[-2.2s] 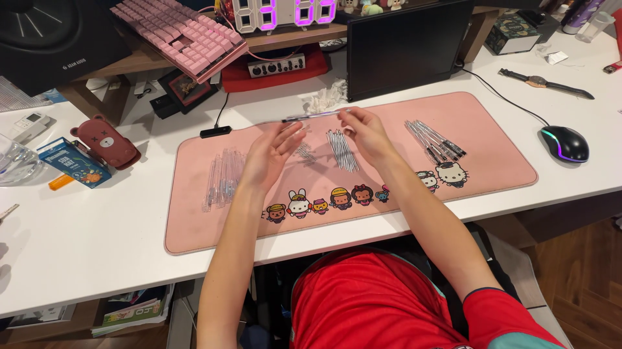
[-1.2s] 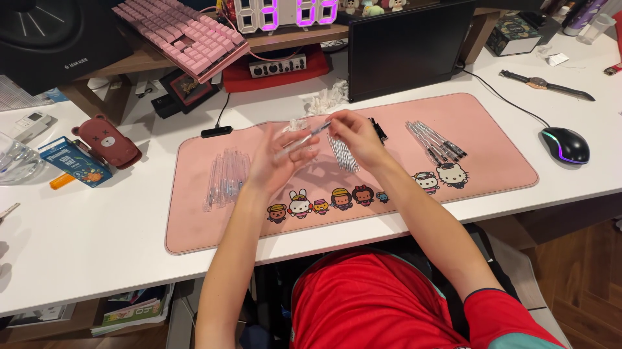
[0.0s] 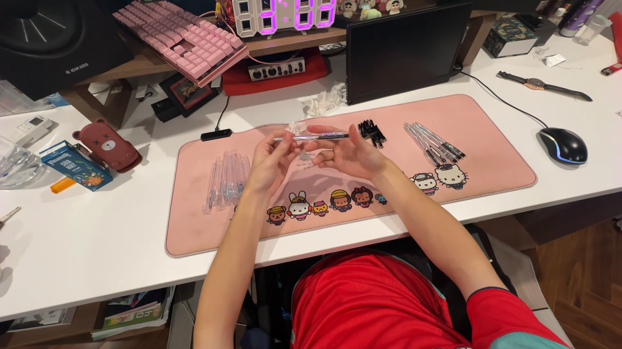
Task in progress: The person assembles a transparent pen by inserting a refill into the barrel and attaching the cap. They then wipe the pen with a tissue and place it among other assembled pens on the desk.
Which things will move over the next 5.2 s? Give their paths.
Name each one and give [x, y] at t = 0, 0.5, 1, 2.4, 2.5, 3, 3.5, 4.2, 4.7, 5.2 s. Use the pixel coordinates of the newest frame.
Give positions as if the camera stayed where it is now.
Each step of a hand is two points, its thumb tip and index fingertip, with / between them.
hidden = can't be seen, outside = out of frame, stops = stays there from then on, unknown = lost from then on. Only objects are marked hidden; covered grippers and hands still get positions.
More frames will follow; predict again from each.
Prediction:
clear pen with black cap: [313, 137] [308, 140] [304, 140] [297, 152] [302, 139] [423, 153] [419, 152] [413, 150] stops
small crumpled white tissue: [296, 128] [296, 128] [296, 128] [296, 128] [296, 128] [296, 128] [296, 128] [294, 131] [310, 119] [303, 126]
clear empty pen barrel: hidden hidden hidden hidden hidden hidden hidden hidden [273, 148] [295, 134]
left hand: [288, 135]/[292, 134] [288, 134]/[293, 135] [283, 133]/[288, 134] [299, 145]/[293, 141] [308, 141]/[301, 132] [276, 138]/[279, 132] [269, 143]/[268, 140] [267, 171]/[252, 171] [272, 144]/[270, 154] [290, 139]/[294, 134]
right hand: [355, 123]/[309, 128] [348, 131]/[313, 134] [363, 116]/[317, 139] [295, 169]/[287, 164] [308, 165]/[300, 161] [417, 150]/[426, 150] [401, 142]/[409, 135] [301, 134]/[296, 130] [313, 125]/[312, 116] [308, 127]/[305, 120]

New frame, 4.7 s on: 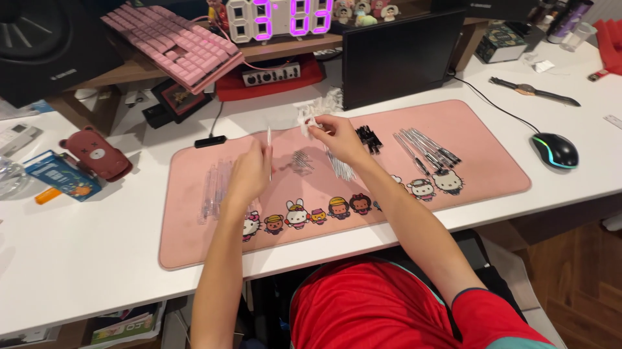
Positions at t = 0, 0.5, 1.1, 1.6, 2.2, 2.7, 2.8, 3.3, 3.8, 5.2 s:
small crumpled white tissue: [307, 123] [301, 131] [310, 119] [303, 131] [309, 128] [328, 115] [321, 119] [328, 116] [309, 126] [344, 105]
clear empty pen barrel: [269, 153] [292, 139] [305, 144] [310, 129] [315, 128] [309, 138] [309, 138] [311, 138] [312, 129] [320, 135]
left hand: [269, 149]/[267, 159] [287, 145]/[291, 139] [309, 154]/[304, 147] [305, 150]/[304, 147] [302, 146]/[302, 145] [305, 149]/[302, 147] [302, 150]/[301, 149] [300, 150]/[298, 155] [301, 148]/[298, 146] [306, 154]/[303, 149]
right hand: [310, 130]/[309, 121] [306, 132]/[302, 125] [311, 129]/[309, 133] [304, 135]/[302, 140] [308, 129]/[307, 138] [329, 112]/[328, 119] [323, 117]/[322, 123] [328, 114]/[326, 119] [309, 126]/[308, 137] [342, 102]/[342, 109]

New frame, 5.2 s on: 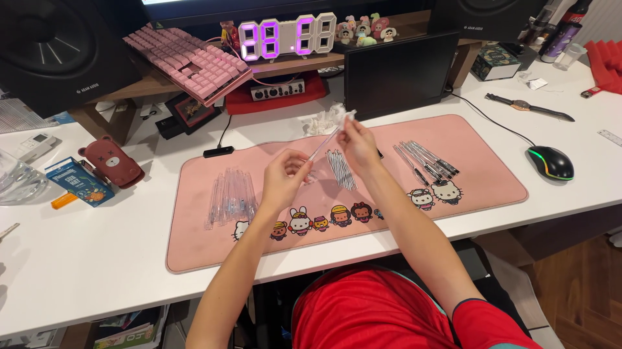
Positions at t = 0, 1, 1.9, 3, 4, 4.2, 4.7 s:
small crumpled white tissue: [347, 118] [299, 176] [296, 174] [299, 171] stops
clear empty pen barrel: [324, 145] [300, 168] [283, 155] [288, 154] [293, 159] [287, 152] [284, 147]
left hand: [310, 164]/[307, 158] [296, 150]/[304, 153] [270, 140]/[280, 140] [280, 143]/[288, 143] [294, 151]/[298, 148] [286, 145]/[291, 143] [292, 152]/[294, 145]
right hand: [345, 115]/[344, 122] [299, 178]/[297, 185] [302, 172]/[302, 180] [303, 168]/[300, 177] [303, 168]/[300, 178] [303, 168]/[301, 178] [304, 163]/[305, 175]

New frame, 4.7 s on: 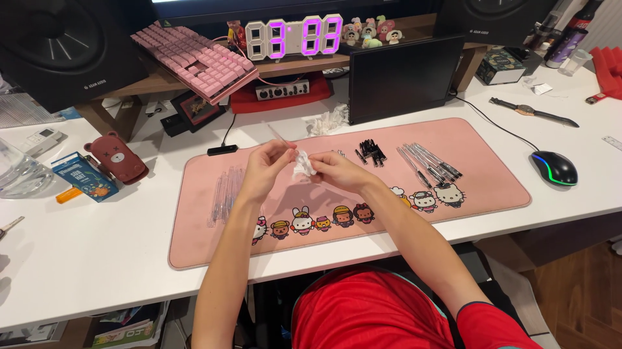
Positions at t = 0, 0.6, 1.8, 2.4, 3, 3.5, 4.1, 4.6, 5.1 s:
small crumpled white tissue: [303, 166] [303, 166] [301, 170] [305, 167] [304, 168] [310, 142] [317, 136] stops
clear empty pen barrel: [287, 145] [289, 147] [287, 144] [290, 144] [269, 136] [304, 153] [313, 154] stops
left hand: [295, 151]/[297, 144] [302, 154]/[298, 152] [296, 151]/[295, 145] [300, 156]/[302, 143] [275, 141]/[277, 130] [304, 156]/[299, 149] [314, 161]/[310, 162] [312, 163]/[303, 157] [308, 161]/[305, 155]
right hand: [307, 162]/[307, 174] [306, 164]/[304, 174] [306, 171]/[301, 177] [308, 167]/[307, 175] [307, 169]/[307, 174] [313, 151]/[311, 145] [319, 142]/[317, 141] stops

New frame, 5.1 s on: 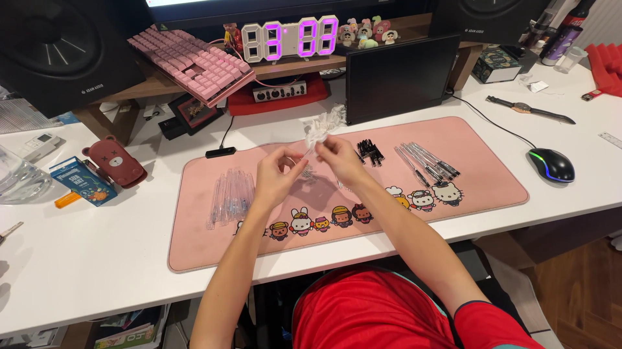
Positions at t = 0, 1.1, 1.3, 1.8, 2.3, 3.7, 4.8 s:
small crumpled white tissue: [313, 141] [318, 135] [314, 137] [313, 137] [305, 143] [323, 133] [306, 148]
clear empty pen barrel: [307, 155] [309, 150] [306, 151] [302, 154] [303, 154] [287, 123] [288, 125]
left hand: [306, 162]/[303, 156] [301, 158]/[306, 156] [295, 155]/[304, 156] [304, 158]/[300, 159] [307, 159]/[305, 163] [275, 143]/[279, 143] [275, 142]/[279, 143]
right hand: [314, 146]/[313, 146] [323, 137]/[321, 138] [319, 142]/[317, 143] [319, 141]/[317, 143] [308, 149]/[309, 150] [320, 140]/[326, 133] [317, 170]/[316, 167]

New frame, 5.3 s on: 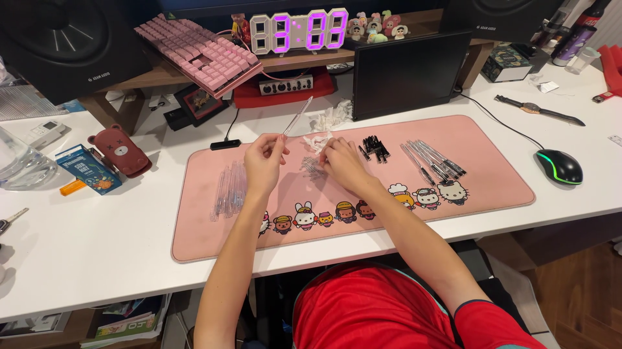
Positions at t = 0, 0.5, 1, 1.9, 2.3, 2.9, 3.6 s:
clear empty pen barrel: [295, 119] [293, 137] [294, 160] [292, 179] stops
small metal pen tip: hidden [328, 138] [334, 126] [320, 139] [315, 144] [312, 146] [312, 149]
left hand: [282, 137]/[285, 139] [279, 135]/[276, 130] [293, 149]/[294, 136] [306, 157]/[313, 154] [305, 156]/[312, 154] [305, 155]/[312, 153] [310, 163]/[312, 152]
right hand: [323, 165]/[325, 163] [327, 146]/[328, 137] [333, 128]/[334, 121] [319, 139]/[318, 133] [315, 144]/[313, 139] [316, 145]/[311, 138] [311, 148]/[307, 139]

